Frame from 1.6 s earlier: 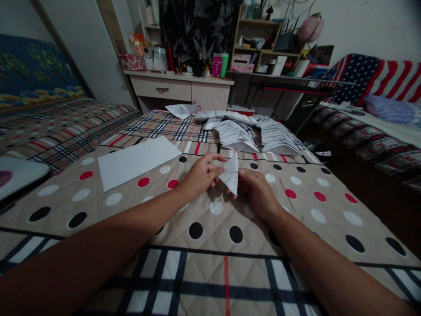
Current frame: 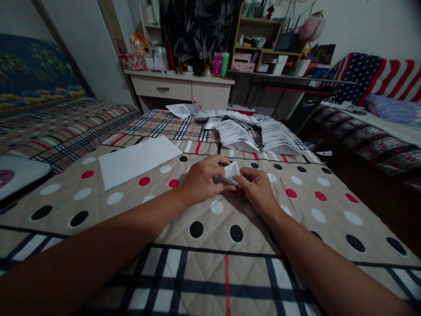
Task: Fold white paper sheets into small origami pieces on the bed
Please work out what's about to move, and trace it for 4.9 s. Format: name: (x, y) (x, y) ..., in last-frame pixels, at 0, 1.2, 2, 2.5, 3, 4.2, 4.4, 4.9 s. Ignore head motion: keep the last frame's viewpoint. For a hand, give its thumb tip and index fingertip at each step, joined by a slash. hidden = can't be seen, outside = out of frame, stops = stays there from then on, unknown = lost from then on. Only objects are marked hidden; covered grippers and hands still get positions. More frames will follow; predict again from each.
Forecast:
small folded white paper boat: (231, 173) (224, 177) (220, 185) (229, 176) (227, 172) (233, 170) stops
left hand: (235, 189)/(226, 184) (231, 172)/(228, 171) (231, 176)/(224, 169) (232, 172)/(229, 162) (227, 173)/(224, 172) (233, 167)/(222, 180) (229, 168)/(218, 181) (235, 176)/(228, 180)
right hand: (233, 177)/(237, 185) (228, 178)/(223, 174) (225, 181)/(230, 194) (233, 173)/(239, 189) (227, 176)/(231, 187) (232, 172)/(230, 190) (228, 173)/(229, 187) (240, 165)/(239, 179)

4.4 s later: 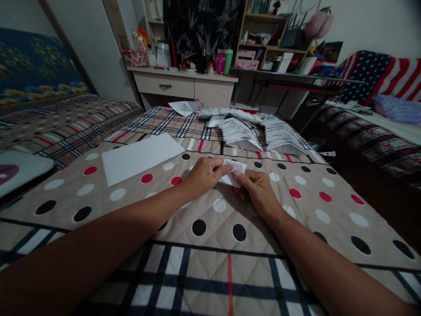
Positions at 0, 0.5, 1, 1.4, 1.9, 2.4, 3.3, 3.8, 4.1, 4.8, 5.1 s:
left hand: (233, 167)/(221, 179) (239, 174)/(231, 178) (229, 167)/(228, 175) (230, 169)/(230, 167) (233, 171)/(234, 170) (223, 167)/(225, 168) (225, 180)/(221, 173) (221, 178)/(229, 174) (220, 176)/(230, 174) (226, 176)/(231, 164) (225, 177)/(228, 171)
right hand: (232, 171)/(233, 186) (244, 164)/(243, 177) (243, 169)/(243, 164) (241, 169)/(241, 168) (238, 174)/(236, 174) (246, 172)/(242, 172) (253, 170)/(252, 172) (251, 177)/(246, 172) (246, 180)/(232, 175) (233, 177)/(237, 170) (234, 179)/(239, 170)

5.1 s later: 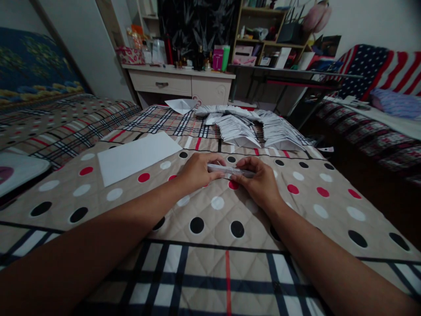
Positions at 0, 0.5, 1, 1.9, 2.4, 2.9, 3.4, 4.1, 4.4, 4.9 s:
small folded white paper boat: (230, 170) (229, 169) (228, 171) (230, 172) (227, 174) (223, 176) (225, 166) (236, 160) stops
left hand: (223, 175)/(225, 168) (220, 176)/(222, 175) (226, 180)/(228, 177) (229, 172)/(223, 171) (226, 174)/(224, 169) (222, 157)/(214, 144) (232, 165)/(225, 176) (235, 160)/(229, 174) (240, 163)/(233, 183) (236, 162)/(230, 178)
right hand: (231, 176)/(237, 167) (235, 176)/(236, 176) (233, 179)/(230, 176) (229, 172)/(238, 177) (232, 170)/(231, 168) (225, 176)/(230, 184) (230, 169)/(233, 178) (233, 163)/(234, 173) (239, 161)/(241, 182) (248, 157)/(241, 177)

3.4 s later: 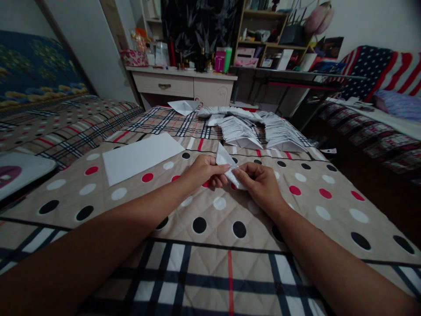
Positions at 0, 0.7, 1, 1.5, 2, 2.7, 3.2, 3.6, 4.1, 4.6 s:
small folded white paper boat: (228, 167) (238, 161) (241, 163) (238, 163) (237, 163) (237, 162) (236, 160) (233, 164) (231, 168) (245, 147)
left hand: (234, 166)/(227, 177) (237, 161)/(231, 175) (242, 164)/(235, 183) (239, 163)/(232, 179) (221, 149)/(219, 173) (225, 153)/(227, 150) (221, 158)/(226, 155) (224, 162)/(230, 162) (226, 171)/(235, 162) (226, 169)/(239, 164)
right hand: (232, 170)/(236, 178) (235, 164)/(237, 174) (242, 162)/(243, 183) (250, 158)/(244, 178) (255, 158)/(256, 174) (260, 155)/(249, 153) (252, 160)/(246, 157) (246, 167)/(240, 164) (244, 171)/(237, 169) (253, 147)/(250, 149)

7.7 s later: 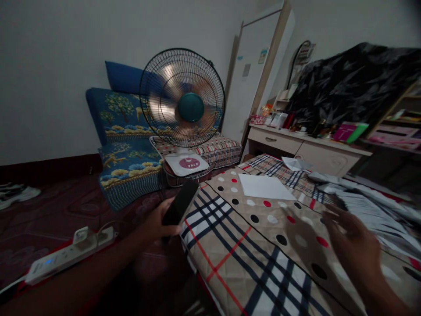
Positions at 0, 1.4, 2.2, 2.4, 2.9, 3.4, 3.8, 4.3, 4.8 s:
black smartphone: (180, 205) (239, 192) (240, 191) (240, 191) (239, 192) (241, 192) (243, 194) stops
left hand: (183, 228)/(182, 200) (235, 190)/(237, 183) (236, 201)/(234, 180) (234, 196)/(235, 181) (240, 199)/(235, 182) (236, 207)/(237, 182) (238, 209)/(241, 184) stops

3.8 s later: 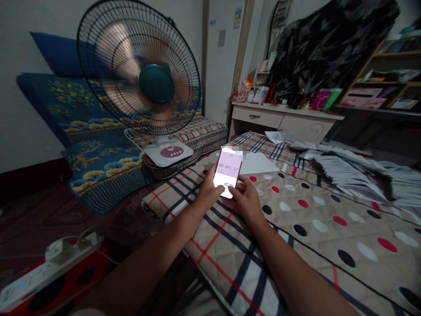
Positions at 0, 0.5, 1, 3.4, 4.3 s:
black smartphone: (228, 173) (230, 174) (230, 173) (232, 171) (221, 166)
left hand: (223, 189)/(225, 164) (224, 190)/(226, 165) (224, 190)/(227, 163) (237, 195)/(225, 165) (225, 187)/(211, 160)
right hand: (228, 186)/(232, 176) (228, 185)/(233, 176) (229, 188)/(234, 176) (242, 178)/(237, 168) (243, 174)/(235, 170)

